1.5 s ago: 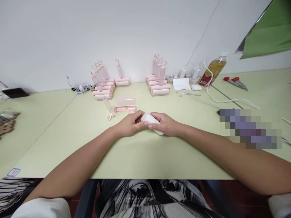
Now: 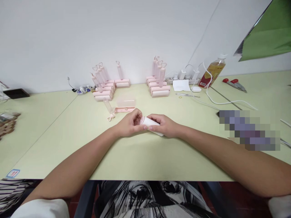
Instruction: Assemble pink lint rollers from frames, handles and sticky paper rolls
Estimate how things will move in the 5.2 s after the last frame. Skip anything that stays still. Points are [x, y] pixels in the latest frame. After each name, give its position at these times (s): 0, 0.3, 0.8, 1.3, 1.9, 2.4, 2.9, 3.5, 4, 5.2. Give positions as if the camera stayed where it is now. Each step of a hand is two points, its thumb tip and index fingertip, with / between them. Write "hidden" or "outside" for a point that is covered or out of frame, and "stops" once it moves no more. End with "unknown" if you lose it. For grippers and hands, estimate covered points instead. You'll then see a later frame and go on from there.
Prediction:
white sticky paper roll: [153, 126] [153, 126] [153, 126] [152, 126] [152, 126] [152, 126] [152, 125] [152, 126] [152, 126] [143, 116]
round pink end cap: [142, 121] [142, 120] [138, 119] [139, 118] [139, 117] [139, 117] [139, 117] [144, 135] stops
left hand: [147, 128]/[141, 120] [147, 126]/[139, 119] [144, 118]/[133, 118] [142, 115]/[134, 118] [141, 115]/[135, 117] [141, 114]/[136, 117] [141, 115]/[136, 117] [143, 121]/[142, 122] [141, 120]/[144, 114] [137, 108]/[138, 107]
right hand: [147, 128]/[145, 124] [148, 128]/[146, 124] [148, 128]/[146, 124] [148, 128]/[146, 124] [148, 127]/[145, 124] [148, 128]/[145, 123] [148, 128]/[145, 124] [148, 128]/[145, 123] [148, 128]/[145, 123] [153, 122]/[143, 115]

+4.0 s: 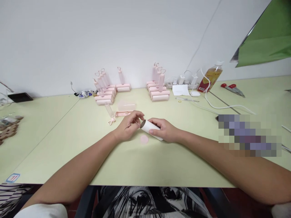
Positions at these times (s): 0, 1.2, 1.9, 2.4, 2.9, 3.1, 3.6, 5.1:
white sticky paper roll: [152, 130] [144, 120] [126, 107] [152, 122] [156, 113] [156, 111] [155, 110] [153, 115]
round pink end cap: [144, 139] [144, 139] [144, 139] [144, 139] [145, 137] [144, 132] [141, 145] [141, 145]
round pink end cap: hidden hidden [132, 118] [132, 118] [132, 118] [132, 118] [131, 116] [140, 116]
left hand: [141, 124]/[144, 119] [138, 113]/[138, 111] [118, 100]/[120, 104] [142, 111]/[143, 121] [151, 141]/[148, 135] [148, 134]/[146, 133] [133, 117]/[132, 119] [141, 117]/[141, 117]
right hand: [148, 132]/[145, 127] [153, 126]/[143, 119] [150, 125]/[146, 123] [150, 131]/[148, 115] [153, 117]/[158, 117] [153, 118]/[157, 117] [158, 117]/[158, 108] [152, 121]/[153, 115]

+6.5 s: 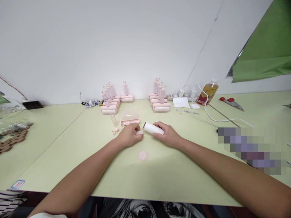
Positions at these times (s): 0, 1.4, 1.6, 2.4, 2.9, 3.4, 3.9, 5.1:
white sticky paper roll: [154, 129] [154, 131] [153, 132] [153, 132] [154, 131] [156, 127] [161, 126] [149, 135]
round pink end cap: [143, 156] [143, 156] [143, 156] [143, 156] [143, 156] [143, 156] [141, 145] hidden
round pink end cap: [139, 132] [143, 129] [141, 129] [144, 130] [144, 128] [148, 123] [163, 116] hidden
left hand: [141, 134]/[138, 133] [145, 131]/[143, 128] [144, 128]/[143, 127] [145, 132]/[143, 129] [147, 134]/[143, 123] [147, 137]/[146, 131] [146, 151]/[141, 147] [144, 127]/[142, 135]
right hand: [153, 134]/[152, 127] [153, 137]/[151, 131] [153, 137]/[151, 131] [153, 137]/[150, 131] [153, 135]/[151, 130] [154, 131]/[153, 124] [159, 124]/[163, 113] [153, 140]/[156, 134]

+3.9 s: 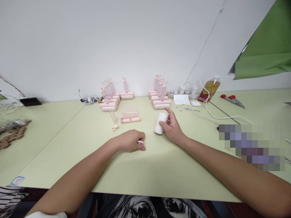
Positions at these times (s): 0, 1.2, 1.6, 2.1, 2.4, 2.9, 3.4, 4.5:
white sticky paper roll: [161, 124] [149, 132] [149, 134] [152, 131] [152, 131] [153, 127] [154, 127] [152, 129]
round pink end cap: [141, 142] hidden hidden hidden hidden [142, 125] [142, 125] hidden
left hand: [146, 149]/[140, 145] [144, 124]/[142, 133] [142, 122]/[145, 132] [146, 128]/[147, 126] [144, 125]/[146, 125] [145, 126]/[146, 119] [144, 126]/[146, 123] [145, 128]/[147, 125]
right hand: [159, 122]/[163, 111] [153, 137]/[156, 131] [153, 140]/[149, 131] [154, 133]/[152, 128] [155, 133]/[152, 127] [157, 127]/[155, 124] [157, 127]/[155, 124] [155, 130]/[154, 126]

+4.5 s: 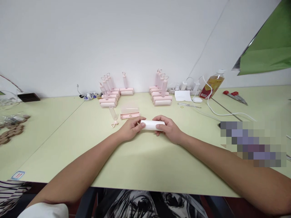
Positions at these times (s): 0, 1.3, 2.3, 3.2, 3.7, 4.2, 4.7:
left hand: [145, 124]/[147, 121] [146, 125]/[148, 125] [147, 126]/[149, 126] [147, 127]/[149, 126] [147, 127]/[149, 126] [140, 118]/[145, 122] [145, 129]/[145, 128]
right hand: [155, 126]/[154, 122] [154, 125]/[153, 123] [154, 125]/[153, 123] [156, 121]/[153, 123] [156, 122]/[153, 123] [157, 120]/[154, 122] [160, 117]/[158, 119]

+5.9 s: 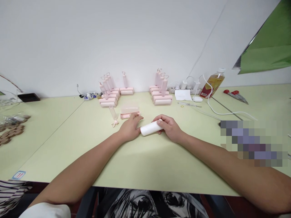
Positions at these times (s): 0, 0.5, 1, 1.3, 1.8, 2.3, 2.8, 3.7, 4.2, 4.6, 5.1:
left hand: [141, 129]/[143, 119] [141, 129]/[143, 122] [141, 129]/[143, 124] stops

